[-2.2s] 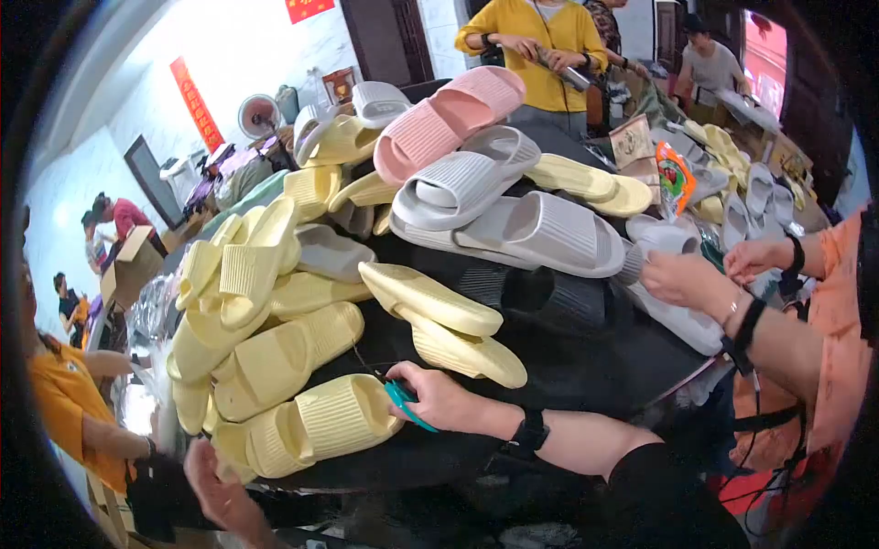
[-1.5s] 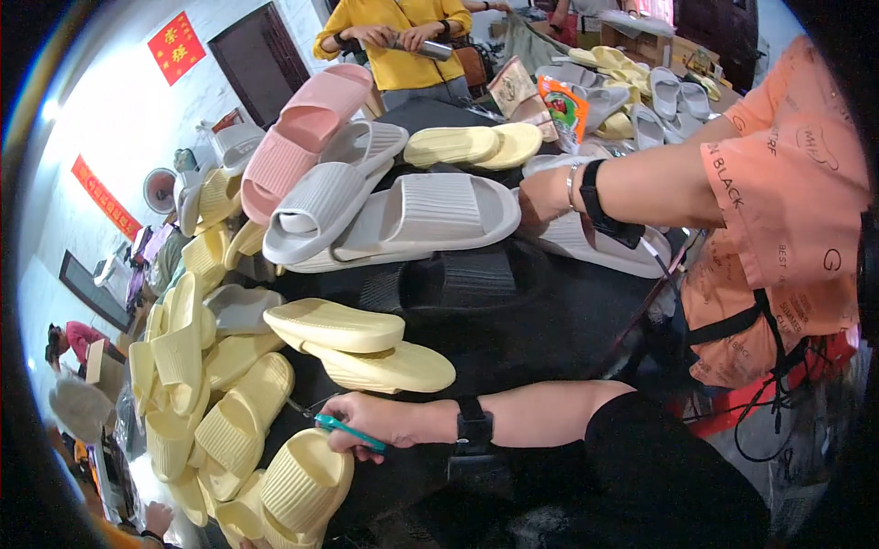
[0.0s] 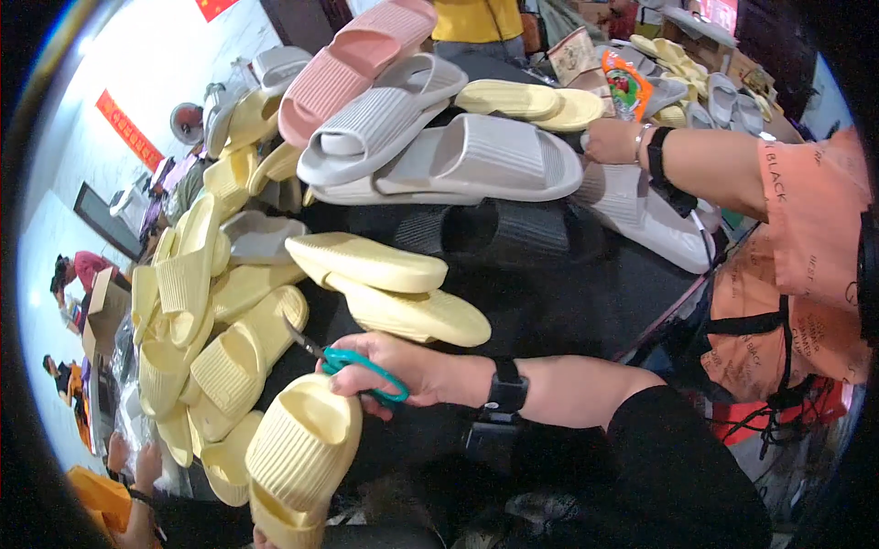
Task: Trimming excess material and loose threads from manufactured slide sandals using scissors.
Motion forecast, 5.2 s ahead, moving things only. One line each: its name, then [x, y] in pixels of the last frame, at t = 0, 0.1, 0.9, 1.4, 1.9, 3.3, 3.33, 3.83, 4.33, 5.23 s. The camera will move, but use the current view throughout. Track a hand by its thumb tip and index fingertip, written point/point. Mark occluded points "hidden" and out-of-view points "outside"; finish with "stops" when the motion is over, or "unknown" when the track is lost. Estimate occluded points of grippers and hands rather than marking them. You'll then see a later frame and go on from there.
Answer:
teal-handled scissors: [341, 362] [337, 364] [348, 363] [347, 374] [349, 383] [346, 395] [345, 395] [379, 395] [408, 391] [356, 360]
nested pair of yellow slides: [302, 460] [272, 466] [363, 117] [489, 79] stops
nested pair of yellow slides: [385, 285] [385, 285] [385, 285] [385, 285] [393, 279] [444, 171] [445, 171] [465, 141] [444, 149] [441, 165]
left hand: [275, 532]/[269, 513] [266, 537]/[256, 516] [236, 216]/[243, 185] [356, 196]/[340, 174] [386, 255]/[356, 222] [460, 211]/[444, 129] [464, 209]/[447, 130] [483, 171]/[456, 119] [490, 156]/[460, 106] [200, 301]/[174, 258]
right hand: [334, 387]/[323, 378] [329, 383]/[321, 379] [335, 384]/[340, 381] [335, 391]/[338, 384] [341, 408]/[340, 394] [336, 415]/[337, 402] [336, 415]/[335, 401] [343, 403]/[344, 391] [353, 388]/[346, 381] [344, 383]/[348, 367]

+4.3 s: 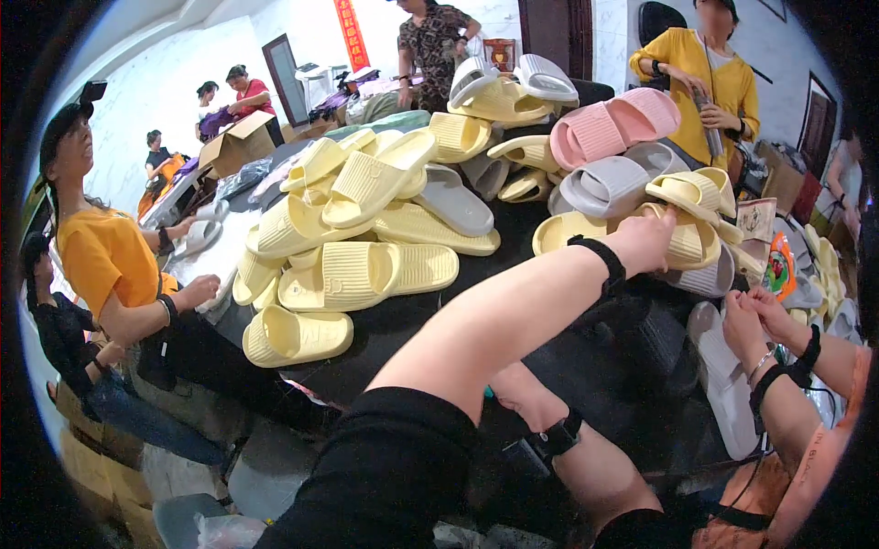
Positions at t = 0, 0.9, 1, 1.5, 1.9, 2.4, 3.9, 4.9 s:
teal-handled scissors: [489, 393] [470, 343] [481, 331] [549, 316] [540, 315] [526, 305] [447, 452] [483, 404]
yellow ribbed slide sandal: [376, 178] [386, 178] [395, 189] [496, 282] [482, 368] stops
yellow ribbed slide sandal: hidden hidden hidden [420, 213] [454, 295] stops
left hand: [661, 267]/[663, 214] [368, 205]/[369, 157] [381, 202]/[381, 172] [490, 300]/[475, 267] [468, 335]/[468, 302] [431, 374]/[441, 354] [402, 402]/[399, 399] [282, 433]/[281, 431]
right hand: [452, 361]/[448, 351] [450, 352]/[456, 343] [459, 340]/[463, 332] [523, 317]/[539, 288] [518, 312]/[527, 289] [506, 306]/[512, 286] [439, 462]/[431, 452] [473, 422]/[470, 388]

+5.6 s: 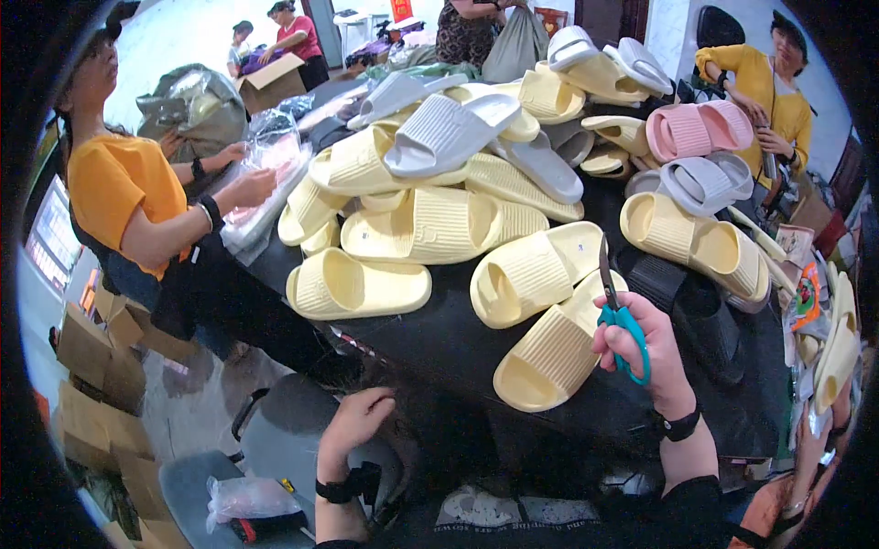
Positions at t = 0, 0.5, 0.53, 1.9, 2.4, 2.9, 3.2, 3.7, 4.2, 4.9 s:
teal-handled scissors: [615, 316] [635, 298] [637, 298] [597, 319] [597, 334] [611, 343] [607, 361] [604, 342] [614, 315] [620, 305]
yellow ribbed slide sandal: [556, 346] [556, 346] [556, 346] [560, 354] [563, 353] [558, 370] [555, 382] [554, 372] [563, 339] [535, 282]
yellow ribbed slide sandal: [536, 272] [536, 272] [536, 272] [518, 272] [473, 297] [450, 257] [477, 234] [513, 258] [579, 280] [516, 351]
left hand: [388, 403]/[390, 394] [493, 362]/[491, 333] [497, 359]/[495, 329] [488, 322]/[491, 310] [421, 327]/[428, 326] [404, 243]/[401, 242] [460, 197]/[461, 200] [521, 228]/[525, 210] [529, 274]/[527, 264] [494, 385]/[491, 309]
right hand: [607, 329]/[600, 302] [626, 306]/[618, 285] [627, 304]/[619, 284] [590, 331]/[590, 307] [589, 349]/[589, 322] [595, 368]/[598, 324] [592, 389]/[592, 338] [587, 372]/[591, 320] [597, 334]/[606, 295] [605, 313]/[621, 280]

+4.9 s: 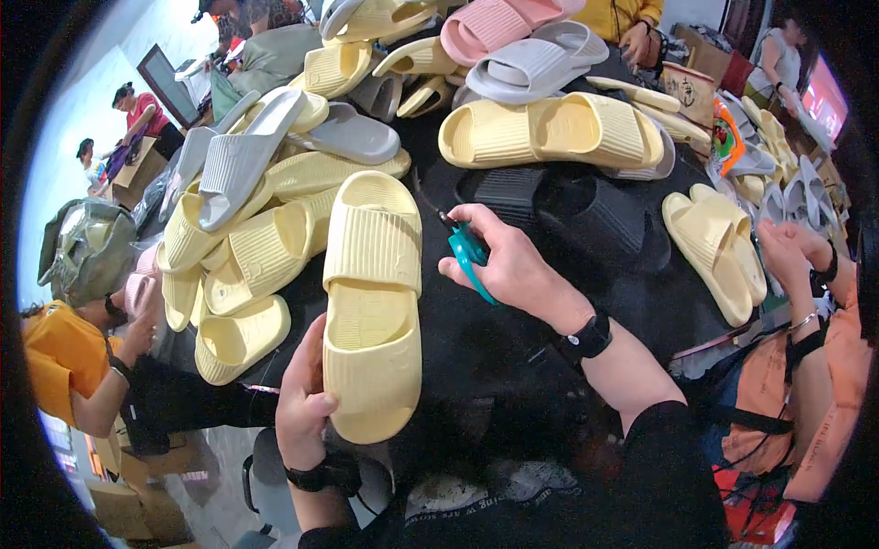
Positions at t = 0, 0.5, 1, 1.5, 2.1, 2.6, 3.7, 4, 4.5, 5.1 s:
teal-handled scissors: [463, 247] [444, 271] [453, 265] [439, 291] [434, 293] [465, 246] [481, 301] [470, 265] [463, 254] [450, 260]
yellow ribbed slide sandal: [374, 261] [391, 294] [301, 242] [286, 232] [296, 226] [328, 208] [534, 89] [604, 43] [610, 65] [610, 65]
yellow ribbed slide sandal: [372, 343] [376, 376] [337, 332] [335, 301] [346, 291] [362, 283] [534, 177] [604, 59] [608, 74] [608, 74]
left hand: [339, 396]/[333, 312] [334, 423]/[336, 347] [313, 375]/[298, 324] [298, 331]/[278, 293] [321, 314]/[289, 281] [329, 316]/[306, 271] [472, 162]/[470, 118] [542, 20]/[545, 29] [510, 110]/[495, 76] [193, 170]/[189, 162]
right hand: [446, 265]/[454, 218] [447, 290]/[440, 249] [441, 286]/[440, 244] [455, 301]/[425, 266] [452, 298]/[422, 272] [448, 267]/[450, 233] [451, 240]/[437, 225] [437, 257]/[434, 243] [442, 260]/[437, 242] [436, 279]/[433, 260]

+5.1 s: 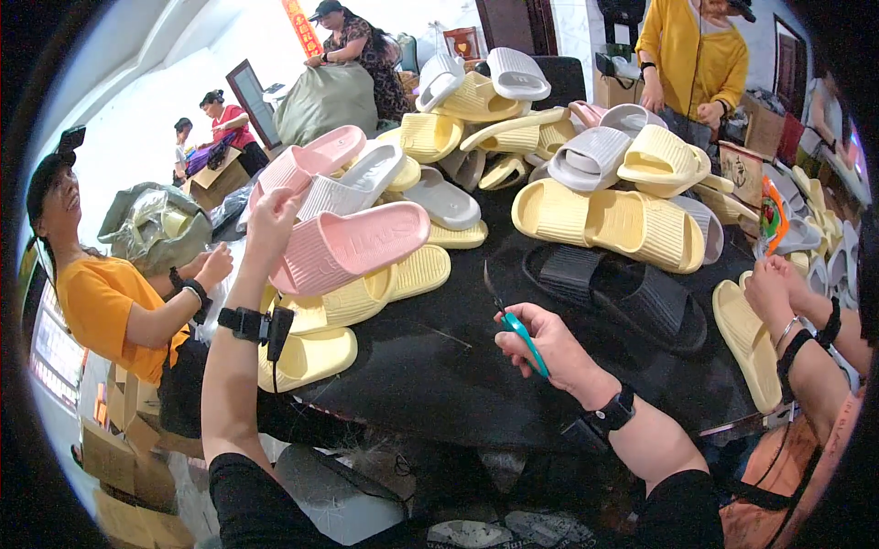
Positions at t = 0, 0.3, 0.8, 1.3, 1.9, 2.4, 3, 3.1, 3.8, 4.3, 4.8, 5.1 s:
teal-handled scissors: [512, 324] [514, 323] [513, 322] [519, 314] [556, 295] [552, 295] [542, 300] [536, 305] [524, 314] [525, 308] [505, 330] [505, 334]
pink ribbed slide sandal: [349, 247] [359, 250] [344, 174] [318, 113] [464, 302] [415, 247] [415, 285] [417, 286] [412, 322] [396, 284] [402, 297] [405, 300]
pink ribbed slide sandal: [305, 165] [305, 165] [305, 165] [319, 226] [364, 355] [376, 362] [376, 362] [376, 362] [414, 415] [444, 367] [451, 369] [454, 372]
left hand: [295, 199]/[290, 190] [338, 259]/[343, 232] [304, 206]/[300, 182] [287, 102]/[281, 107] [444, 294]/[432, 303] [397, 275]/[396, 273] [393, 320]/[383, 304] [397, 319]/[386, 307] [387, 370]/[395, 357] [391, 344]/[385, 309] [410, 348]/[396, 315] [418, 365]/[397, 323]
right hand: [499, 338]/[498, 322] [499, 337]/[499, 321] [498, 338]/[497, 321] [504, 330]/[504, 312] [538, 296]/[542, 277] [535, 298]/[538, 279] [525, 308]/[528, 287] [520, 315]/[522, 292] [509, 330]/[515, 300] [508, 319]/[513, 290] [491, 350]/[490, 322] [492, 351]/[487, 342]

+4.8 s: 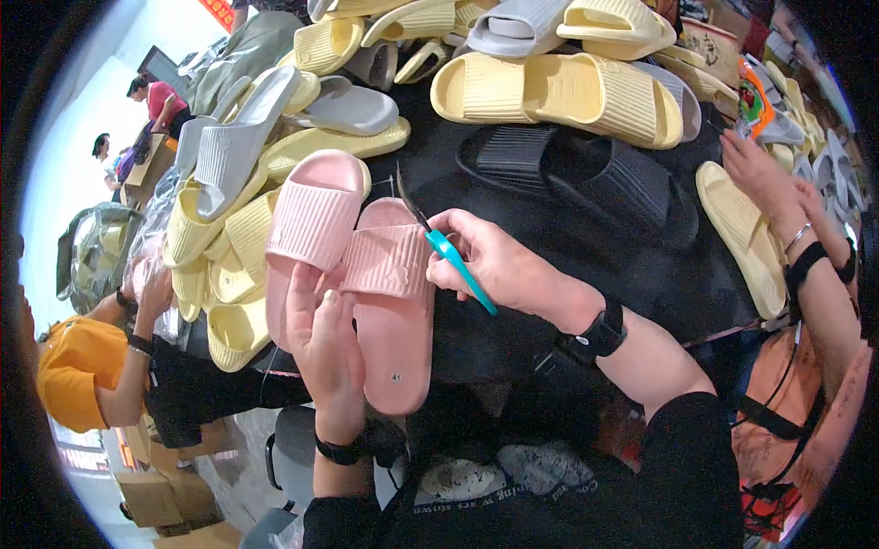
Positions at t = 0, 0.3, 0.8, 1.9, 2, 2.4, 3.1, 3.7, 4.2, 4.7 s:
teal-handled scissors: [439, 244] [440, 249] [441, 252] [445, 242] [445, 240] [447, 238] [454, 243] [450, 251] [439, 262] [443, 259]
pink ribbed slide sandal: [313, 233] [313, 237] [314, 246] [316, 248] [316, 248] [326, 258] [330, 260] [325, 258] [325, 276] [324, 274]
pink ribbed slide sandal: [390, 302] [393, 306] [397, 315] [399, 317] [400, 316] [404, 323] [404, 333] [405, 328] [400, 351] [398, 352]
left hand: [331, 292]/[311, 256] [341, 313]/[310, 267] [342, 332]/[311, 287] [342, 337]/[307, 296] [342, 335]/[307, 295] [352, 332]/[320, 294] [353, 318]/[343, 311] [350, 313]/[340, 297] [345, 337]/[348, 321] [347, 340]/[350, 328]
right hand: [425, 273]/[421, 237] [425, 275]/[422, 262] [427, 273]/[425, 267] [431, 264]/[431, 262] [432, 264]/[431, 259] [434, 260]/[435, 222] [444, 259]/[440, 213] [447, 264]/[441, 223] [445, 272]/[431, 236] [439, 271]/[431, 239]

